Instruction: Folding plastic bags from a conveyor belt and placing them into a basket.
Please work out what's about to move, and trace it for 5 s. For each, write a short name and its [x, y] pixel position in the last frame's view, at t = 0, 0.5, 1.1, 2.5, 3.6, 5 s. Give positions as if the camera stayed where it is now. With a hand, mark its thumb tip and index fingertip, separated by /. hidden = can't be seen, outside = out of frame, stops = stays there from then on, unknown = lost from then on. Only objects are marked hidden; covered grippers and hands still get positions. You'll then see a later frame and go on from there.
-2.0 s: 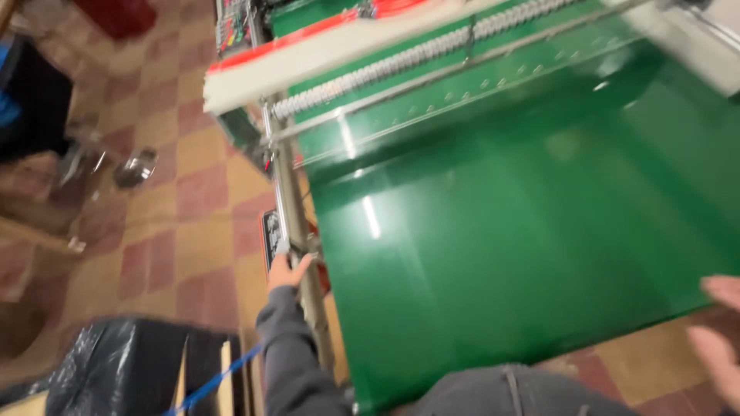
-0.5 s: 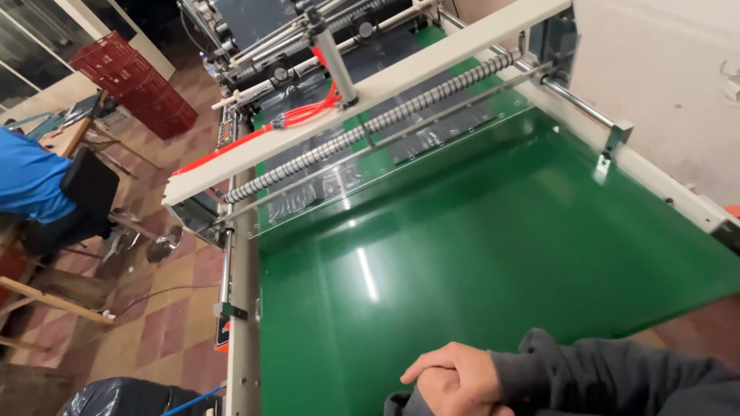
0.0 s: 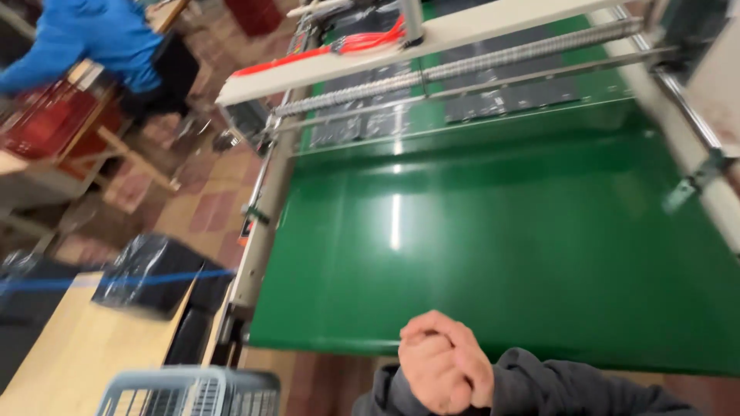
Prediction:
left hand: [453, 326]/[447, 324] [456, 395]/[438, 335] outside/[295, 374] [259, 388]/[286, 358] [387, 401]/[398, 372] [534, 399]/[515, 407]
right hand: [431, 327]/[440, 337] [412, 342]/[384, 285] [284, 366]/[264, 338] outside [383, 343]/[357, 349] [504, 364]/[489, 327]

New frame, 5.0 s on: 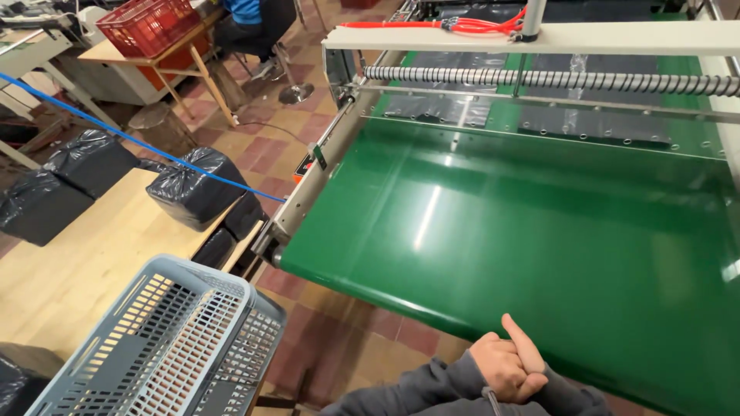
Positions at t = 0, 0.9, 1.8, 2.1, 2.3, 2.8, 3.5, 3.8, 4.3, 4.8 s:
left hand: [539, 378]/[516, 382] [450, 315]/[443, 323] [384, 280]/[405, 260] [391, 277]/[434, 283] [396, 285]/[439, 299] [414, 303]/[464, 319] [465, 327]/[471, 294] [451, 305]/[467, 285] [477, 344]/[492, 347] [426, 311]/[432, 309]
right hand: [508, 357]/[502, 324] [464, 300]/[437, 312] [374, 276]/[372, 259] [377, 301]/[381, 286] [387, 316]/[395, 301] [429, 320]/[431, 320] [462, 303]/[468, 279] [449, 316]/[452, 293] [459, 328]/[446, 322] [511, 357]/[498, 351]

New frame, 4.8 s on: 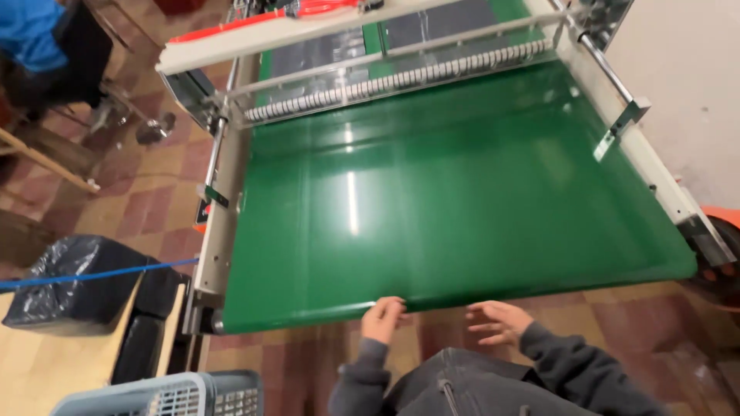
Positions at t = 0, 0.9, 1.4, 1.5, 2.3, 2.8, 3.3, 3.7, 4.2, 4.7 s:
narrow stack of black plastic bags: [318, 64] [318, 64] [320, 210] [321, 223] [323, 200] [326, 192] [341, 213] [338, 223] [342, 238] [341, 249]
wide stack of black plastic bags: [439, 29] [439, 29] [514, 183] [515, 203] [497, 170] [500, 177] stops
left hand: [396, 307]/[400, 302] [335, 322]/[346, 324] [305, 321]/[318, 328] [305, 338]/[314, 344] [265, 187]/[263, 177] [259, 234]/[245, 242] [280, 300]/[270, 298] [359, 217]/[348, 200] [242, 213]/[281, 209] [298, 296]/[293, 280]
right hand: [483, 308]/[470, 307] [513, 307]/[519, 305] [539, 299]/[533, 304] [550, 313]/[554, 318] [550, 89]/[540, 82] [388, 244]/[397, 228] [417, 257]/[423, 229] [371, 157]/[373, 134] [372, 193]/[366, 185] [384, 285]/[363, 260]

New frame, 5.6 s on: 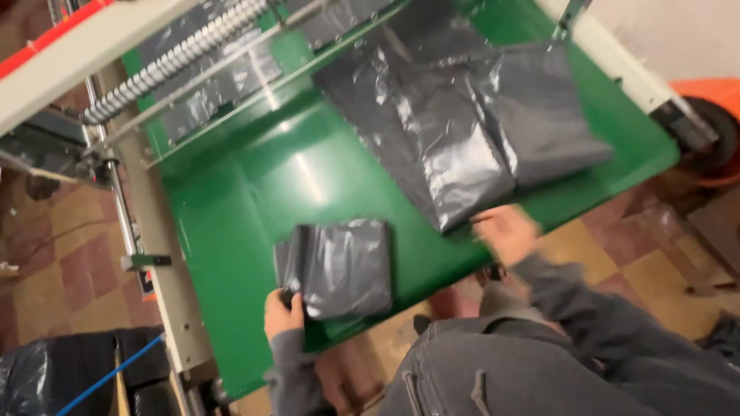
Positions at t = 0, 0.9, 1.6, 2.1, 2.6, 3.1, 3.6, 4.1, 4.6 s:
wide stack of black plastic bags: [462, 121] [463, 146] [436, 117] [447, 131] [464, 128] [485, 159] [496, 160] [485, 172] [487, 169]
left hand: [304, 289]/[291, 286] [428, 247]/[425, 251] [384, 162]/[377, 175] [426, 236]/[412, 232] [492, 131]/[467, 101] [358, 170]/[393, 161] [430, 159]/[407, 138] [468, 223]/[425, 197] [469, 245]/[464, 246]
right hand: [476, 226]/[479, 219] [602, 153]/[603, 121] [493, 48]/[498, 44] [591, 148]/[588, 122] [463, 43]/[454, 1] [531, 75]/[528, 76] [533, 166]/[521, 131] [528, 129]/[534, 89] [493, 253]/[475, 210]

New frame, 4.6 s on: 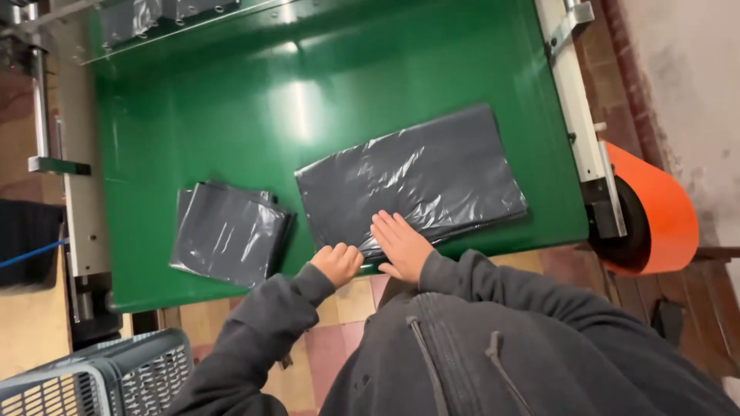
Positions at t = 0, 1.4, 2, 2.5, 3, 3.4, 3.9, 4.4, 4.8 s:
narrow stack of black plastic bags: [230, 235] [220, 247] [241, 265] [232, 275] outside outside hidden hidden hidden
wide stack of black plastic bags: [410, 185] [387, 189] [273, 202] [255, 214] [65, 402] outside stops
narrow stack of black plastic bags: [168, 16] [168, 16] [168, 16] [168, 16] [168, 16] [168, 16] [186, 204] [183, 255] [212, 137]
wide stack of black plastic bags: hidden hidden hidden hidden hidden hidden [434, 131] [441, 168] [446, 121]
left hand: [359, 255]/[355, 254] [194, 223]/[185, 218] [183, 231]/[193, 235] [196, 234]/[178, 221] outside outside [197, 326]/[215, 310] [99, 366]/[118, 355] [83, 137]/[72, 114]
right hand: [379, 269]/[371, 226] [403, 202]/[398, 186] [284, 213]/[291, 204] [246, 218]/[212, 165] outside/[72, 405] outside [437, 284]/[423, 273] [489, 260]/[482, 245] [293, 206]/[315, 185]

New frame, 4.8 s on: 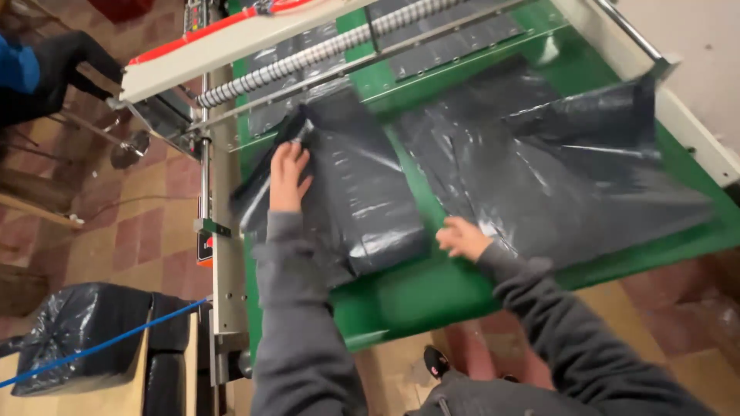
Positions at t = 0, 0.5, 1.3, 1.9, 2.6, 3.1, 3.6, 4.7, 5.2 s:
narrow stack of black plastic bags: [341, 191] [317, 213] [342, 211] [335, 228] [359, 271] [364, 281] [389, 273] [385, 279] [385, 279]
wide stack of black plastic bags: [549, 173] [549, 173] [549, 173] [549, 173] [549, 173] [549, 173] [549, 173] [496, 185] [506, 188]
left hand: [294, 167]/[287, 151] [283, 298]/[284, 302] [290, 259]/[277, 258] [263, 246]/[307, 233] [367, 280]/[340, 258] [347, 366]/[335, 369] [339, 298]/[336, 293] [417, 140]/[406, 148] [533, 154]/[512, 135]
right hand: [443, 230]/[452, 215] [426, 220]/[433, 217] [384, 155]/[382, 128] [365, 177]/[350, 165] [356, 277]/[355, 246] [367, 354]/[352, 330] [457, 280]/[451, 279] [557, 80]/[563, 73] [509, 88]/[499, 67]

